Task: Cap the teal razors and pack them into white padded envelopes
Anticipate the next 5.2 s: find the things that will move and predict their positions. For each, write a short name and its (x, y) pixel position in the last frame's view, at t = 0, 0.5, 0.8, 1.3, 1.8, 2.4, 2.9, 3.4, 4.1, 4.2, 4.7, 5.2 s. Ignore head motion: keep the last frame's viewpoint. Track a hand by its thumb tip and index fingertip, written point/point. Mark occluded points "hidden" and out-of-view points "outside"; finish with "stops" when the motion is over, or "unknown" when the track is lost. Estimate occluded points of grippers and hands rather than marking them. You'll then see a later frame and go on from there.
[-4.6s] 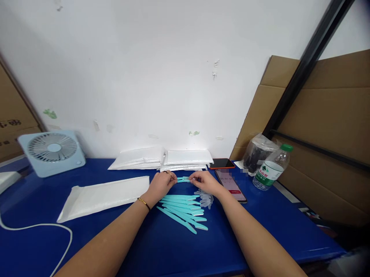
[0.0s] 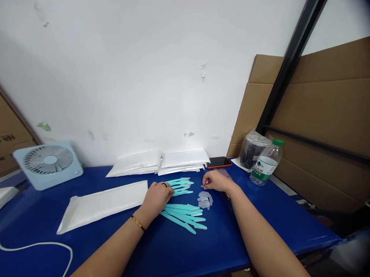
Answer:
clear razor cap: (202, 186) (192, 185) (189, 186) (185, 189) hidden hidden hidden hidden hidden hidden hidden hidden
teal razor: hidden hidden hidden hidden (181, 193) (177, 185) (177, 184) hidden hidden hidden hidden hidden
clear razor cap: hidden hidden hidden hidden (209, 181) (190, 174) (190, 180) hidden hidden hidden hidden hidden
teal razor: hidden hidden hidden hidden hidden hidden hidden (181, 206) (179, 201) (177, 193) (176, 188) (178, 187)
clear razor cap: hidden hidden hidden hidden hidden hidden hidden (199, 191) (192, 181) (192, 180) (192, 183) (189, 185)
left hand: (172, 192)/(171, 197) (171, 187)/(171, 190) (172, 186)/(172, 190) (176, 188)/(176, 189) (175, 197)/(173, 198) (172, 187)/(171, 189) (172, 188)/(171, 189) (177, 201)/(174, 203) (173, 199)/(171, 201) (171, 194)/(170, 196) (169, 190)/(169, 192) (173, 188)/(172, 191)
right hand: (205, 189)/(204, 187) (193, 187)/(191, 186) (189, 190)/(188, 187) (186, 191)/(185, 188) (210, 184)/(208, 181) (193, 173)/(195, 174) (190, 180)/(191, 180) (204, 193)/(203, 192) (197, 181)/(194, 179) (196, 178)/(194, 179) (194, 180)/(194, 182) (189, 185)/(187, 184)

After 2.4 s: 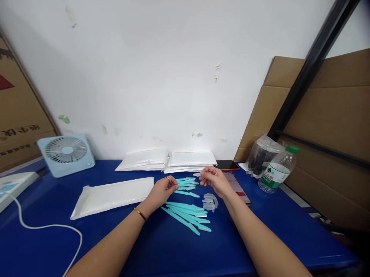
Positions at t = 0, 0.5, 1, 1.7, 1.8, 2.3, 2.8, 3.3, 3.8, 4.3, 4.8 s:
teal razor: hidden hidden (186, 205) (184, 200) (183, 192) (182, 187) (184, 186) hidden hidden hidden hidden
clear razor cap: hidden hidden (205, 193) (199, 182) (199, 181) (198, 183) (195, 185) hidden hidden hidden hidden
teal razor: hidden hidden hidden hidden hidden hidden hidden (187, 205) (184, 188) (185, 186) hidden
clear razor cap: hidden hidden hidden hidden hidden hidden hidden (213, 204) (205, 188) (198, 185) hidden
left hand: (178, 186)/(177, 187) (178, 187)/(176, 188) (182, 200)/(179, 202) (179, 198)/(176, 200) (177, 192)/(176, 194) (175, 188)/(175, 190) (179, 187)/(178, 190) (184, 204)/(182, 205) (178, 188)/(178, 191) (178, 187)/(178, 190) (182, 196)/(182, 191)
right hand: (201, 173)/(202, 174) (197, 181)/(197, 181) (209, 195)/(208, 194) (204, 182)/(201, 180) (203, 179)/(201, 180) (201, 181)/(201, 183) (196, 186)/(193, 184) (216, 206)/(214, 201) (208, 191)/(208, 190) (199, 189)/(199, 188) (203, 193)/(203, 191)

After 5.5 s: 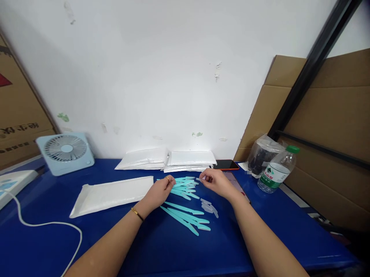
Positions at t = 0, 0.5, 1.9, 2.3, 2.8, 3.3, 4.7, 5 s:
teal razor: hidden hidden hidden hidden (187, 204) (181, 184) hidden hidden
clear razor cap: hidden hidden hidden hidden (202, 198) (201, 180) hidden hidden
left hand: (174, 182)/(174, 187) (174, 182)/(173, 188) (175, 184)/(173, 191) (176, 185)/(178, 179) (180, 200)/(180, 202) (176, 184)/(174, 190) (183, 207)/(182, 200) (181, 207)/(180, 205)
right hand: (203, 181)/(201, 181) (198, 185)/(194, 187) (203, 184)/(201, 188) (201, 182)/(196, 184) (209, 200)/(205, 199) (204, 179)/(202, 179) (210, 214)/(205, 208) (212, 208)/(207, 206)

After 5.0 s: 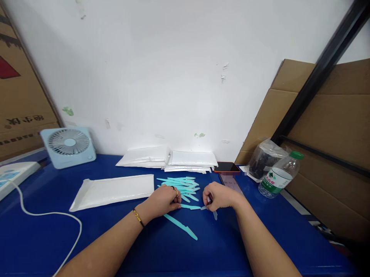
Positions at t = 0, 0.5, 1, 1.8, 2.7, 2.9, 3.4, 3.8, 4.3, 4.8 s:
teal razor: (187, 206) (181, 220) (186, 208) (182, 185) hidden hidden hidden hidden hidden hidden
clear razor cap: (203, 208) (209, 200) (204, 205) (199, 181) hidden hidden hidden hidden hidden hidden
teal razor: (179, 224) (179, 224) (179, 224) (179, 224) (183, 209) (180, 191) (176, 179) (176, 179) (175, 175) (182, 180)
clear razor cap: (215, 215) (215, 215) (215, 215) (215, 215) (201, 205) (204, 182) (201, 178) (197, 181) (206, 179) (196, 184)
left hand: (181, 206)/(179, 205) (173, 226)/(176, 216) (179, 209)/(176, 213) (178, 188)/(174, 193) (177, 210)/(176, 207) (179, 195)/(175, 199) (177, 183)/(174, 187) (178, 184)/(174, 188) (175, 180)/(171, 185) (179, 187)/(176, 194)
right hand: (211, 209)/(207, 207) (215, 205)/(215, 202) (218, 211)/(213, 209) (201, 179)/(202, 178) (206, 208)/(206, 205) (203, 185)/(202, 181) (204, 175)/(207, 177) (197, 180)/(199, 181) (207, 176)/(208, 175) (197, 187)/(195, 183)

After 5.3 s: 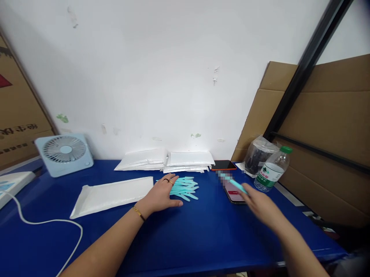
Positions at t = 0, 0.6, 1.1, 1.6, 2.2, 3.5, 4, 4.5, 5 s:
white padded envelope: (113, 195) (113, 195) (113, 195) (113, 195) (113, 195) (164, 206) (181, 183) (174, 181) (203, 220)
bunch of teal razors: (183, 187) (189, 185) (206, 183) (186, 214) (223, 222) (212, 203) (193, 174) hidden hidden
teal razor: (238, 186) (260, 198) (267, 208) stops
left hand: (182, 204)/(180, 176) (180, 196)/(182, 186) (197, 190)/(196, 182) (198, 200)/(195, 198) (184, 225)/(176, 194) (154, 227)/(161, 205) (189, 200)/(174, 177) (183, 194)/(170, 172) (189, 233)/(207, 199)
right hand: (239, 193)/(238, 194) (261, 200)/(264, 193) (200, 166)/(203, 156) (180, 181)/(177, 177) (211, 188)/(210, 196) (207, 179)/(201, 187) (177, 162)/(176, 165) (168, 176)/(167, 160) (225, 240)/(221, 244)

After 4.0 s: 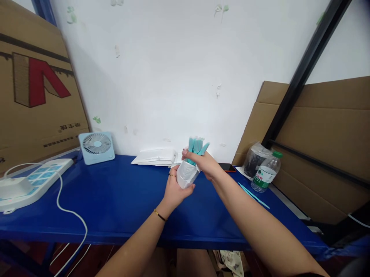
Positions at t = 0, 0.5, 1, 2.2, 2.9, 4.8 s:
white padded envelope: (186, 175) (181, 171) (202, 200) (187, 201) (161, 150) hidden
left hand: (192, 185)/(181, 167) (187, 180)/(178, 164) (191, 207)/(205, 185) (201, 224)/(198, 230) (151, 155)/(149, 154) (182, 151)/(178, 146)
right hand: (185, 152)/(184, 156) (179, 160)/(178, 151) (217, 210)/(213, 212) (213, 198)/(208, 193) (175, 147)/(174, 150) (195, 177)/(192, 183)

